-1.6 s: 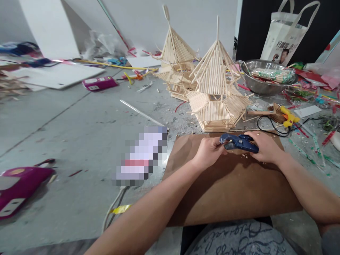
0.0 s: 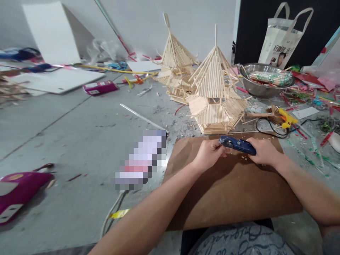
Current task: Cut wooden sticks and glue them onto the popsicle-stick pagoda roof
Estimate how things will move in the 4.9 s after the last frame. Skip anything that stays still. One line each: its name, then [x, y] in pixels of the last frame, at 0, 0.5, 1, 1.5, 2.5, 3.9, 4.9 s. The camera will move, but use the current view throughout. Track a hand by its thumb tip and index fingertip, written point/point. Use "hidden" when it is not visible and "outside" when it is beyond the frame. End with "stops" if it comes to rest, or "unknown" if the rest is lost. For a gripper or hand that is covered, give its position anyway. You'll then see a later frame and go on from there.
blue cutting pliers: [238, 145] [237, 144] [237, 144] [241, 140] [248, 144] stops
thin wooden stick: hidden [218, 144] [218, 145] [221, 144] [235, 101] [221, 99] [220, 98]
left hand: [222, 148]/[228, 152] [224, 145]/[226, 149] [222, 146]/[227, 150] [229, 143]/[229, 149] [230, 101]/[228, 108] [228, 96]/[226, 105] [227, 97]/[226, 105]
right hand: [248, 153]/[246, 145] [247, 152]/[244, 142] [246, 153]/[244, 144] [249, 149]/[247, 137] [246, 106]/[246, 105] [224, 96]/[232, 93] [223, 96]/[235, 91]

